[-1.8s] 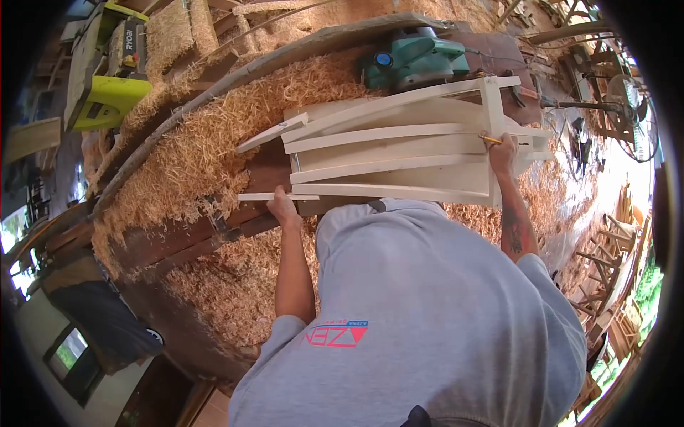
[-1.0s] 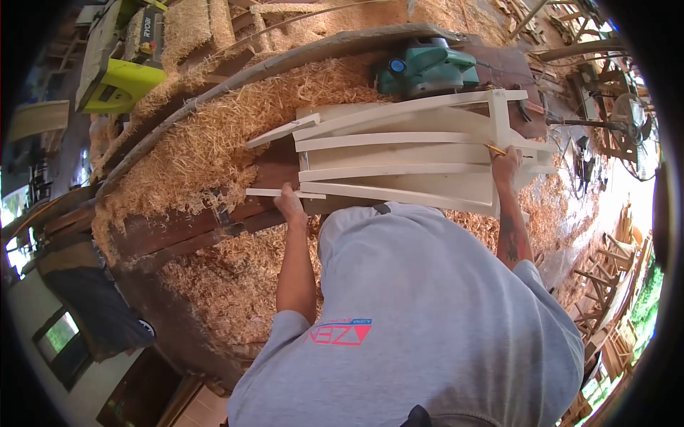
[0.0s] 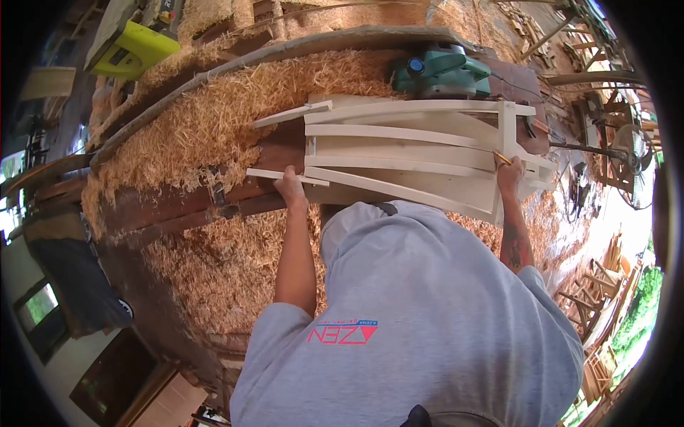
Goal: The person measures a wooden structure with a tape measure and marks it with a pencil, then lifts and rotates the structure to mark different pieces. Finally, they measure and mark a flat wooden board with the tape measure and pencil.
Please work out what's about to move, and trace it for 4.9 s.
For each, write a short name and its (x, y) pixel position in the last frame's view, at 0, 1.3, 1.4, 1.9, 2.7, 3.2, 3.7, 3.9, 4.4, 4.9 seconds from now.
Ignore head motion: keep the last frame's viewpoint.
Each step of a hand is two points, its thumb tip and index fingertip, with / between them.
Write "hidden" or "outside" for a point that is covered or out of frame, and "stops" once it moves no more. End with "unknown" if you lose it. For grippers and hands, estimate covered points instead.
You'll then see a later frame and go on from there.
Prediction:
pale wooden folding frame: (403, 154) (403, 153) (403, 153) (402, 153) (402, 153) (402, 153) (402, 154) (407, 151) (427, 152) (431, 152)
yellow pencil: (503, 159) (502, 158) (503, 159) (503, 159) (503, 159) (503, 159) (503, 159) (502, 161) (539, 148) (524, 121)
left hand: (292, 163)/(295, 165) (292, 164)/(295, 168) (292, 164)/(295, 169) (291, 164)/(293, 167) (292, 164)/(295, 168) (292, 164)/(294, 168) (291, 164)/(294, 168) (292, 164)/(297, 167) (279, 173)/(292, 172) (355, 169)/(364, 166)

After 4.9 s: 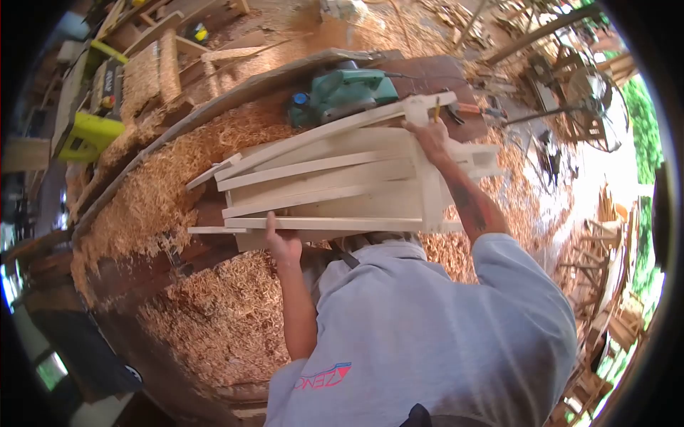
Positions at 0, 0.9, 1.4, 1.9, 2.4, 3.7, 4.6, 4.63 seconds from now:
pale wooden folding frame: (337, 176) (408, 284) (479, 301) (527, 293) (538, 304) (555, 347) (529, 345) (528, 346)
yellow pencil: (437, 110) (505, 343) (508, 362) (490, 380) (472, 386) (556, 372) (531, 375) (530, 375)
left hand: (265, 214)/(276, 207) (323, 296)/(317, 271) (424, 316)/(426, 294) (532, 312)/(540, 297) (559, 313)/(560, 308) (547, 357)/(548, 357) (529, 341)/(522, 341) (528, 341)/(520, 342)
right hand: (405, 121)/(427, 121) (500, 312)/(500, 329) (516, 348)/(512, 337) (500, 369)/(493, 361) (483, 378)/(477, 371) (558, 361)/(556, 360) (531, 365)/(529, 365) (530, 365)/(528, 365)

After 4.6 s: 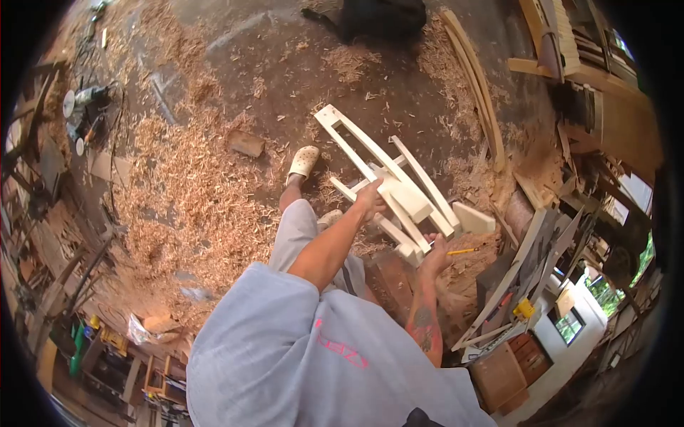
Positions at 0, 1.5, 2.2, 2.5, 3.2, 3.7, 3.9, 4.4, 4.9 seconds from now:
pale wooden folding frame: (395, 189) (399, 177) (393, 169) (400, 156) (400, 154) (393, 144) (411, 166) (395, 159) (398, 150)
yellow pencil: (462, 252) (437, 214) (423, 211) (416, 209) (363, 187) (424, 244) (441, 261) (422, 240) (427, 225)
left hand: (386, 180)/(384, 187) (362, 136)/(355, 135) (379, 154)/(373, 141) (392, 127)/(387, 116) (381, 143)/(385, 127) (370, 126)/(372, 112) (370, 122)/(371, 105) (347, 97)/(343, 79) (352, 98)/(351, 84)
right hand: (440, 232)/(437, 232) (424, 205)/(424, 211) (404, 195)/(400, 196) (414, 204)/(415, 205) (368, 192)/(381, 189) (402, 205)/(417, 210) (433, 238)/(431, 242) (415, 225)/(410, 226) (422, 223)/(428, 230)

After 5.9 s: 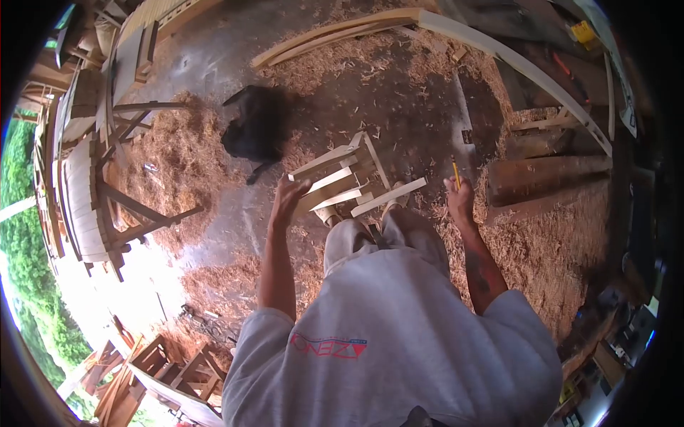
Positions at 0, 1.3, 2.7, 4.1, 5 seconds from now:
yellow pencil: (456, 175) (430, 164) (378, 132) (373, 136) (371, 142)
left hand: (310, 180)/(297, 172) (348, 168)/(340, 158) (322, 169)/(306, 162) (340, 147)/(347, 154) (339, 146)/(345, 154)
right hand: (445, 178)/(451, 179) (427, 172)/(435, 173) (379, 131)/(389, 128) (374, 136)/(386, 138) (368, 140)/(381, 137)

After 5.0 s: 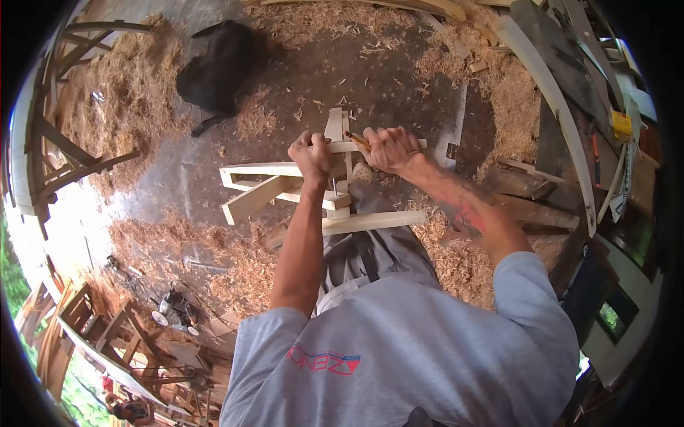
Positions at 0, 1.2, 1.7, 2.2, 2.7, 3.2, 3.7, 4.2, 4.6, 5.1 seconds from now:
pale wooden folding frame: (321, 184) (321, 183) (324, 174) (330, 161) (327, 160) (314, 154) (298, 158) (298, 161) (302, 149) (296, 153)
yellow pencil: (360, 141) (472, 171) (461, 142) (467, 121) (447, 119) (442, 99) (429, 78) (434, 85) (428, 71) (417, 59)
left hand: (316, 133)/(320, 144) (316, 134)/(321, 146) (316, 133)/(327, 142) (324, 135)/(338, 143) (308, 142)/(325, 151) (302, 145)/(320, 151) (287, 146)/(308, 152) (292, 143)/(311, 149) (290, 146)/(312, 151) (286, 149)/(309, 152)
right hand: (357, 138)/(375, 139) (463, 141)/(450, 136) (447, 123)/(423, 135) (448, 110)/(443, 136) (431, 106)/(426, 134) (423, 89)/(417, 118) (411, 74)/(404, 102) (417, 76)/(404, 100) (413, 68)/(402, 92) (406, 59)/(391, 84)

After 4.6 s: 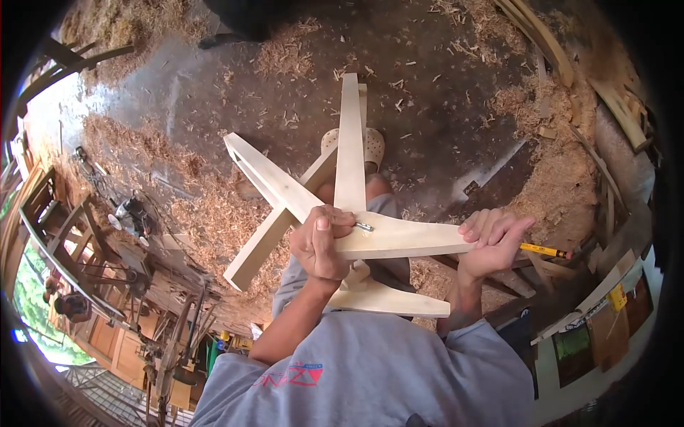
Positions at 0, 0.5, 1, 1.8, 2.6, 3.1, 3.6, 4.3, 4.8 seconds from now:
pale wooden folding frame: (337, 230) (325, 224) (320, 243) (313, 243) (305, 247) (313, 251) (311, 246) (306, 221) (322, 216)
yellow pencil: (542, 250) (548, 233) (442, 273) (404, 244) (389, 232) (386, 268) (382, 266) (385, 257) (392, 260)
left hand: (321, 217)/(347, 224) (313, 215)/(342, 221) (345, 222)/(350, 211) (325, 242)/(329, 197) (311, 185)/(345, 195) (317, 216)/(328, 195) (299, 257)/(326, 253) (317, 237)/(344, 231) (336, 241)/(349, 242)
right hand: (533, 220)/(498, 234) (537, 204)/(498, 216) (453, 246)/(457, 237) (389, 231)/(407, 213) (387, 230)/(410, 217) (392, 281)/(405, 276) (385, 284)/(406, 276) (388, 275)/(402, 273) (384, 275)/(399, 280)

